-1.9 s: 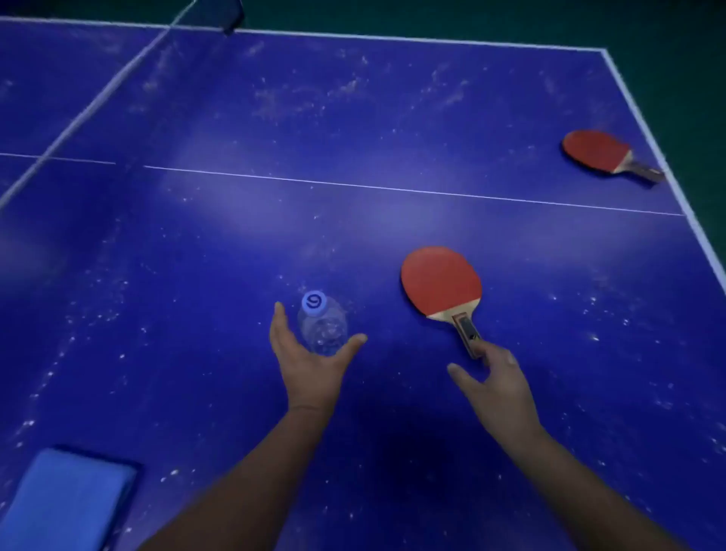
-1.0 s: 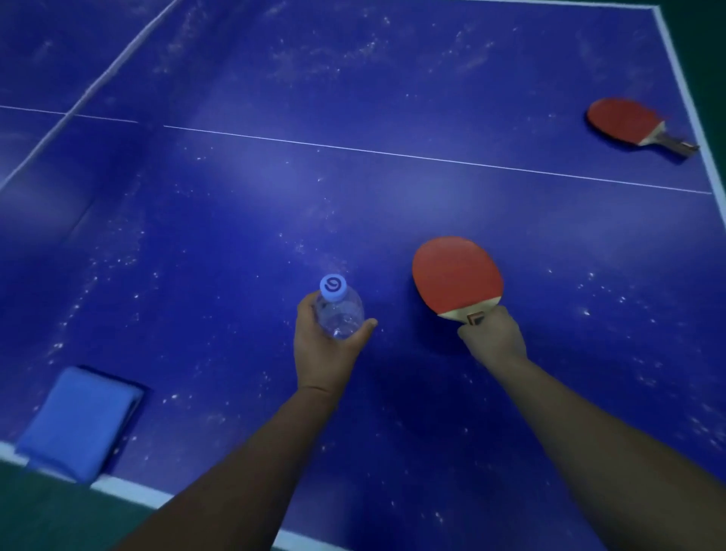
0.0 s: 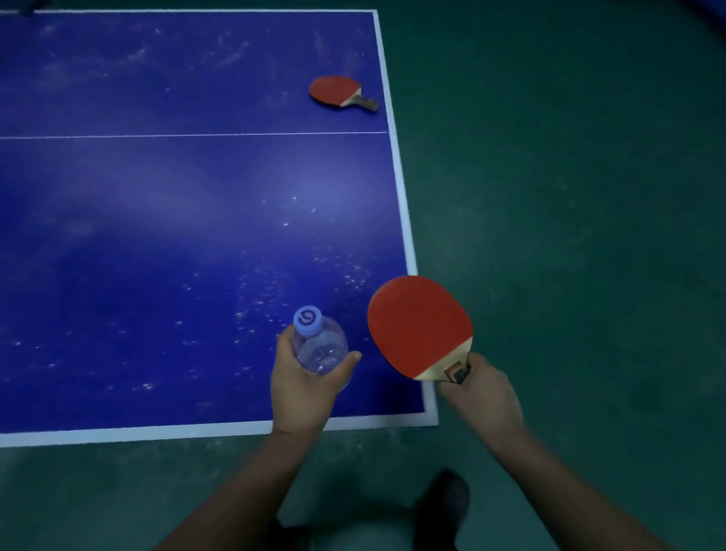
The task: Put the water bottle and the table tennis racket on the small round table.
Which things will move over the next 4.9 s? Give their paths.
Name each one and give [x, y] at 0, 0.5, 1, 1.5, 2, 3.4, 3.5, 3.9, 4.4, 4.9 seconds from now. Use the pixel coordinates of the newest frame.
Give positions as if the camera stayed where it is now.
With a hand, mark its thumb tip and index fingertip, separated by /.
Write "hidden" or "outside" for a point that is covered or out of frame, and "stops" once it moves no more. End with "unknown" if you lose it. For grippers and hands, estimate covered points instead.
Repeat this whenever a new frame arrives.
clear plastic water bottle: [319, 342] [409, 286] [390, 170] [356, 92] [330, 81] [412, 111] [436, 112] [567, 119] outside outside
red table tennis racket: [423, 332] [498, 251] [449, 140] [377, 77] [337, 71] [446, 100] [476, 103] [639, 120] outside outside
red table tennis racket: [339, 92] [339, 92] [339, 92] [339, 92] hidden [436, 125] [464, 127] [612, 146] outside outside
left hand: [357, 355]/[313, 324] [444, 288]/[400, 274] [416, 171]/[384, 160] [376, 89]/[347, 86] [348, 77]/[321, 75] [435, 112]/[406, 106] [459, 116]/[432, 104] [593, 130]/[564, 116] outside outside
right hand: [445, 385]/[458, 382] [524, 294]/[534, 289] [475, 174]/[483, 169] [396, 104]/[403, 100] [344, 93]/[359, 93] [469, 138]/[474, 133] [494, 144]/[501, 137] [627, 170]/[642, 168] outside outside

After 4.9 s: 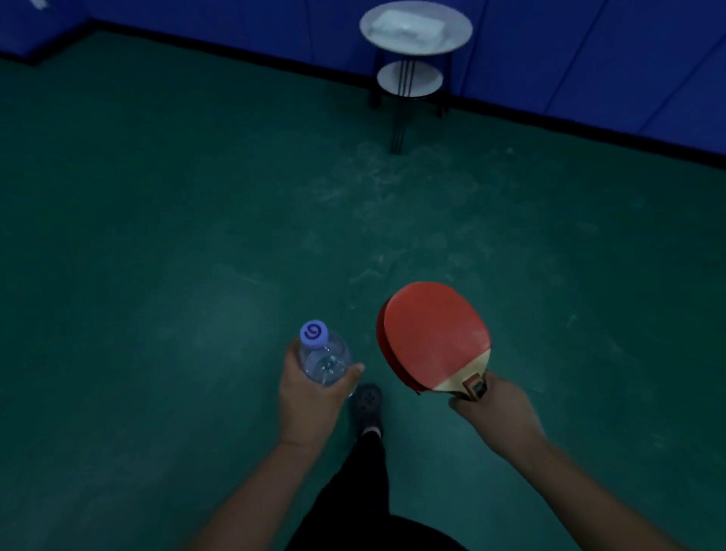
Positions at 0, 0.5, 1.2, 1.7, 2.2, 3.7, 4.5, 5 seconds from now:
clear plastic water bottle: [323, 354] [400, 107] outside outside outside outside outside hidden
red table tennis racket: [439, 340] [470, 132] [486, 9] outside outside outside outside hidden
red table tennis racket: [428, 345] [461, 151] [477, 26] outside outside outside outside hidden
left hand: [360, 370]/[324, 345] [415, 161]/[393, 137] [445, 41]/[425, 29] outside outside outside outside [451, 32]/[441, 42]
right hand: [455, 402]/[472, 400] [473, 198]/[489, 197] [489, 63]/[499, 60] [470, 15]/[478, 11] outside [430, 11]/[437, 10] outside [444, 28]/[429, 34]

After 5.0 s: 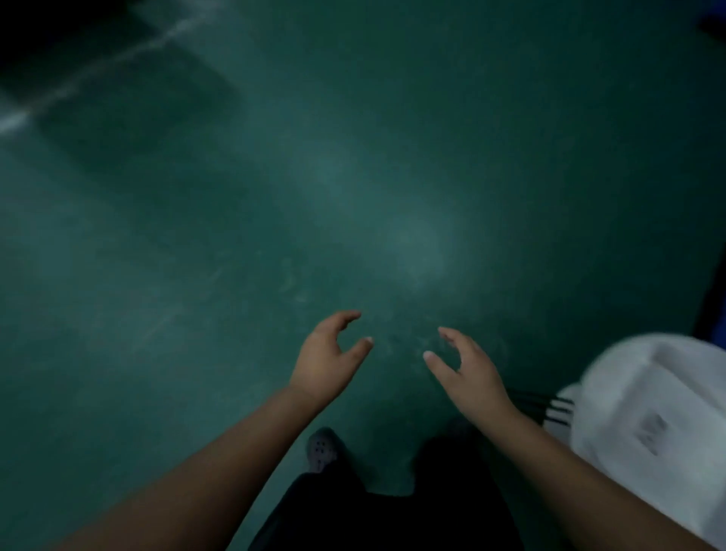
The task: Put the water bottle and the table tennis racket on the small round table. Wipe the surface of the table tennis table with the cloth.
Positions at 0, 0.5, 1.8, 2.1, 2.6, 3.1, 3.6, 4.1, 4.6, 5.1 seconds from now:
left hand: [370, 339]/[359, 314] [55, 336]/[30, 321] outside outside outside outside outside outside outside outside
right hand: [425, 356]/[438, 332] [160, 285]/[159, 266] outside outside outside outside outside outside outside outside

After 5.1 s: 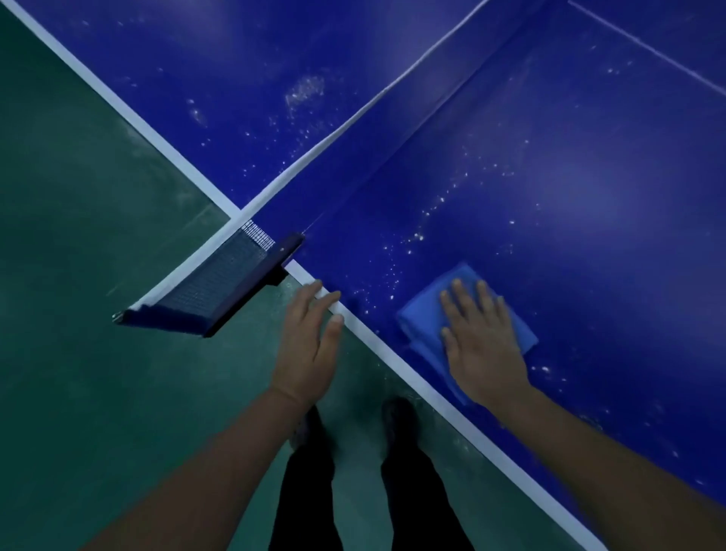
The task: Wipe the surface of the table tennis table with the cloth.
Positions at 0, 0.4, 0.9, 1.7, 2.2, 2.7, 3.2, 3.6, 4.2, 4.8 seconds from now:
folded blue cloth: [465, 329] [433, 301] [420, 243] [340, 272] [346, 269] [434, 282] [561, 330] [488, 309] [527, 416] [636, 502]
left hand: [335, 313]/[339, 298] [302, 301]/[304, 284] [293, 315]/[287, 284] [285, 311]/[272, 287] [280, 308]/[269, 285] [286, 305]/[282, 278] [405, 287]/[402, 251] [402, 286]/[405, 254] [402, 289]/[406, 258] [403, 290]/[405, 259]
right hand: [445, 328]/[448, 297] [413, 296]/[421, 267] [395, 241]/[405, 215] [310, 286]/[311, 255] [319, 278]/[319, 250] [406, 279]/[410, 254] [529, 314]/[541, 293] [454, 300]/[467, 273] [485, 410]/[492, 377] [626, 457]/[663, 458]

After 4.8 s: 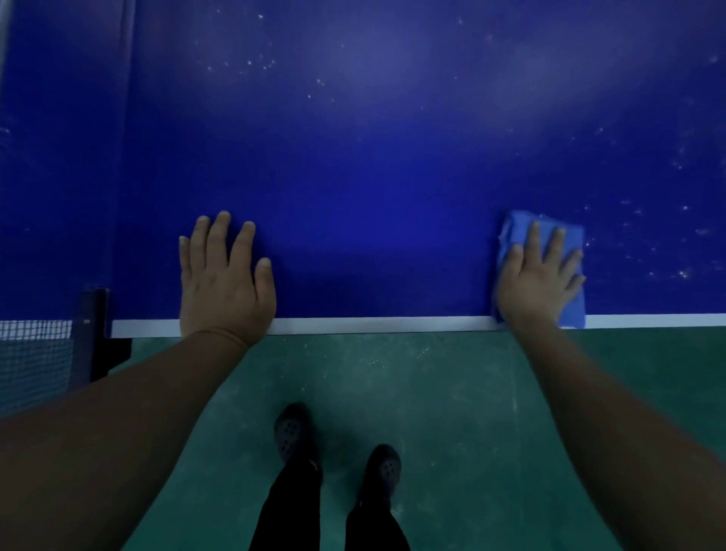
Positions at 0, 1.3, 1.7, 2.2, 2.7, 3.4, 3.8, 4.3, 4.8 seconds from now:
folded blue cloth: [541, 269] [318, 182] [339, 141] [322, 132] [339, 121] [329, 88] [316, 58] [300, 23] [362, 32]
left hand: [259, 258]/[238, 225] [256, 256]/[234, 227] [255, 257]/[228, 227] [229, 238]/[201, 225] stops
right hand: [517, 245]/[537, 225] [288, 203]/[278, 174] [307, 156]/[298, 128] [292, 152]/[276, 122] [326, 147]/[298, 128] [296, 103]/[284, 75] unknown

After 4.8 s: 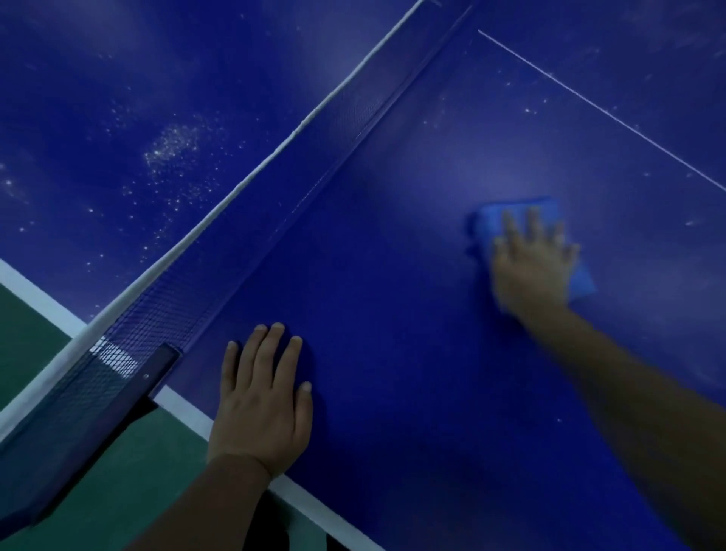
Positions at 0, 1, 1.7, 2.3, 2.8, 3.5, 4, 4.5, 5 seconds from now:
folded blue cloth: [531, 253] [400, 154] [537, 136] [454, 108] [480, 72] [663, 169] [667, 183] [670, 190] [648, 182]
left hand: [303, 381]/[289, 342] [388, 219]/[376, 187] [386, 230]/[380, 204] [419, 181]/[413, 153] [415, 183]/[410, 158] [423, 181]/[421, 152] [427, 175]/[423, 150] stops
right hand: [500, 241]/[510, 216] [369, 163]/[360, 140] [510, 114]/[528, 97] [424, 109]/[417, 94] [457, 54]/[465, 40] [650, 135]/[666, 132] [643, 155]/[664, 142] [648, 163]/[660, 152] [622, 157]/[639, 140]

